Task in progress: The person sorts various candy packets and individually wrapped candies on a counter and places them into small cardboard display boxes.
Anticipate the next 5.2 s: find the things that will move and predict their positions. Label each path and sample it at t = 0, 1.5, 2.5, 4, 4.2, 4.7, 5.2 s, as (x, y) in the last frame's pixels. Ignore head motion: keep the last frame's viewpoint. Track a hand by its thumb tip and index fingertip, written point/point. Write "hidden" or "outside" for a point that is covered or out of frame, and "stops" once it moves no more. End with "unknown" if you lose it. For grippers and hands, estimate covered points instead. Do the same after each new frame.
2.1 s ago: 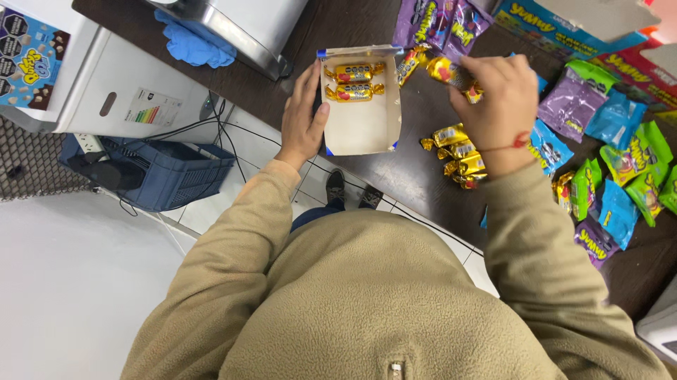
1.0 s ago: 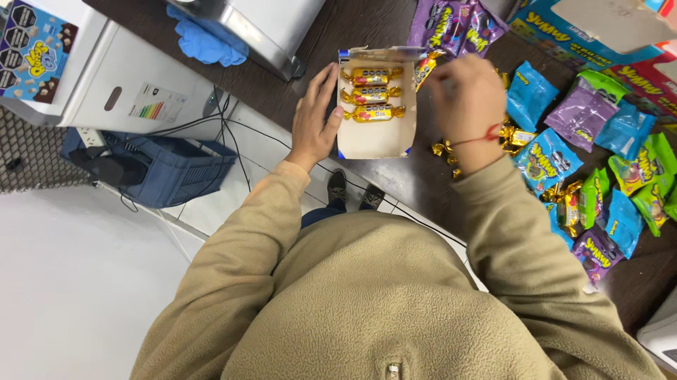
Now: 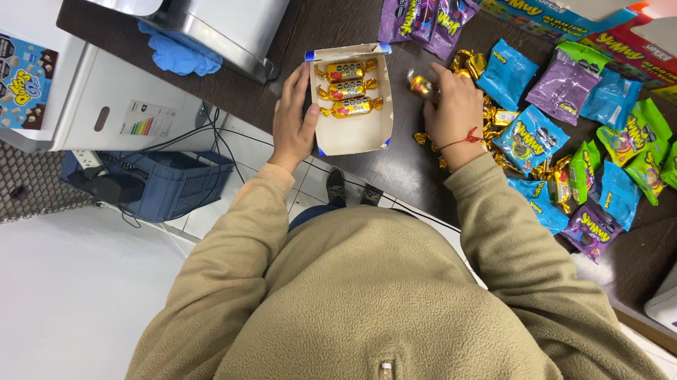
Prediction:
gold-wrapped candy: (425, 88) (351, 130) stops
right hand: (430, 103)/(435, 66) (354, 124)/(355, 124) (348, 124)/(349, 116) (362, 118)/(361, 105) (365, 118)/(361, 109) (365, 131)/(363, 108) (457, 91)/(452, 72)

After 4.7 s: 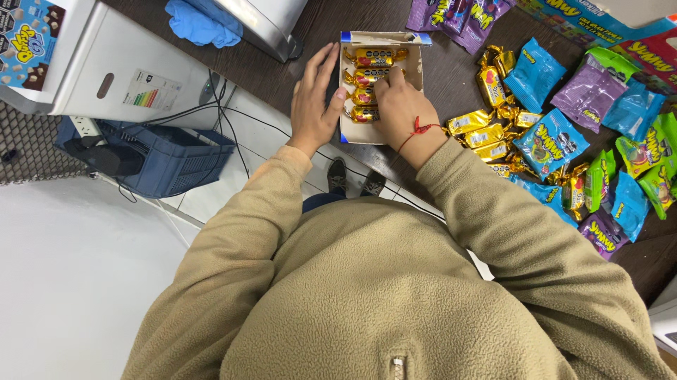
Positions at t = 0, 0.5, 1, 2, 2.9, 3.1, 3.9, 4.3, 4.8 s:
gold-wrapped candy: (491, 85) (491, 85) (485, 81) (370, 126) (370, 133) stops
gold-wrapped candy: (505, 63) (505, 63) (505, 63) (505, 63) (505, 63) (507, 56) (458, 77) (474, 75) (418, 100)
right hand: (383, 120)/(384, 96) (484, 85)/(482, 66) (474, 100)/(497, 80) (380, 125)/(383, 125) (490, 79)/(489, 67) (506, 85)/(511, 61) (469, 72)/(466, 76) (475, 86)/(493, 58) (427, 113)/(427, 88)

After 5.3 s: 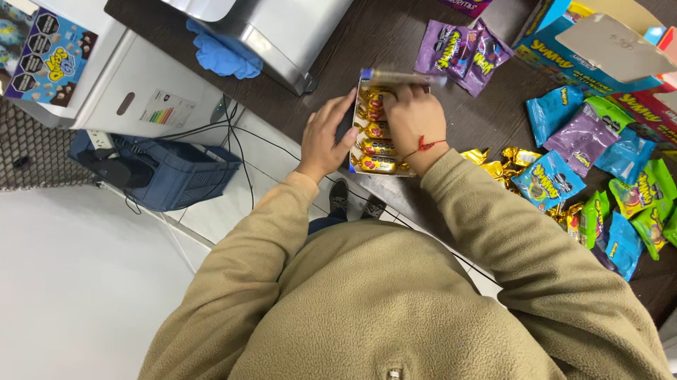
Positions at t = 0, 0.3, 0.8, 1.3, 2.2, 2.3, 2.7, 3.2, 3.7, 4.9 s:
gold-wrapped candy: (379, 104) (380, 96) (388, 92) stops
gold-wrapped candy: (473, 157) (473, 157) (473, 157) (468, 163) (475, 117) (478, 116) (481, 113) (467, 114) (460, 119) (381, 111)
right hand: (393, 103)/(391, 103) (391, 101)/(394, 102) (472, 133)/(473, 127) (460, 177)/(462, 150) (485, 122)/(484, 116) (476, 131)/(487, 114) (458, 132)/(491, 113) (477, 145)/(487, 107) (461, 134)/(477, 95) (391, 110)/(394, 113)

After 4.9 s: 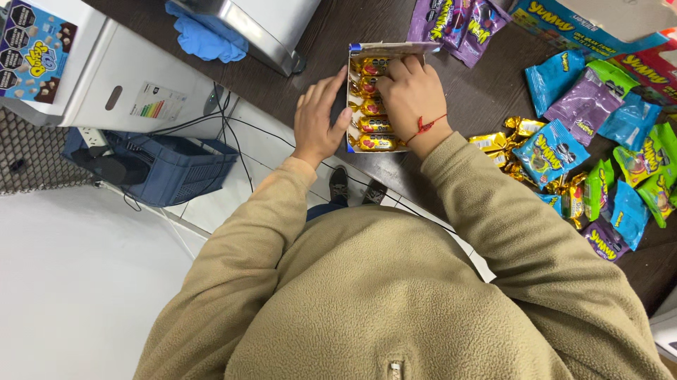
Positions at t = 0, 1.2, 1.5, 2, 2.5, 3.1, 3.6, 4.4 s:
gold-wrapped candy: hidden (471, 116) (475, 112) (473, 111) (449, 121) (403, 110) (376, 103) (375, 104)
right hand: (384, 85)/(387, 88) (482, 120)/(481, 110) (491, 106)/(496, 94) (465, 111)/(489, 90) (447, 128)/(476, 89) (413, 121)/(417, 97) (382, 109)/(389, 102) (529, 131)/(520, 112)

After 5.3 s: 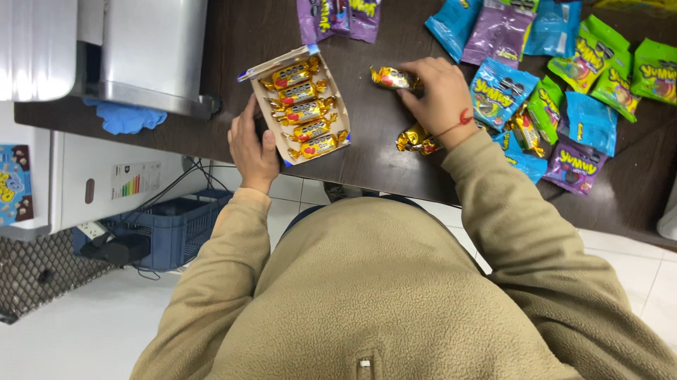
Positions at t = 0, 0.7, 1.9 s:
gold-wrapped candy: (395, 78) (307, 128) (314, 127)
gold-wrapped candy: (416, 134) (416, 134) (413, 112)
right hand: (402, 91)/(400, 70) (318, 132)/(321, 123) (422, 118)/(418, 104)

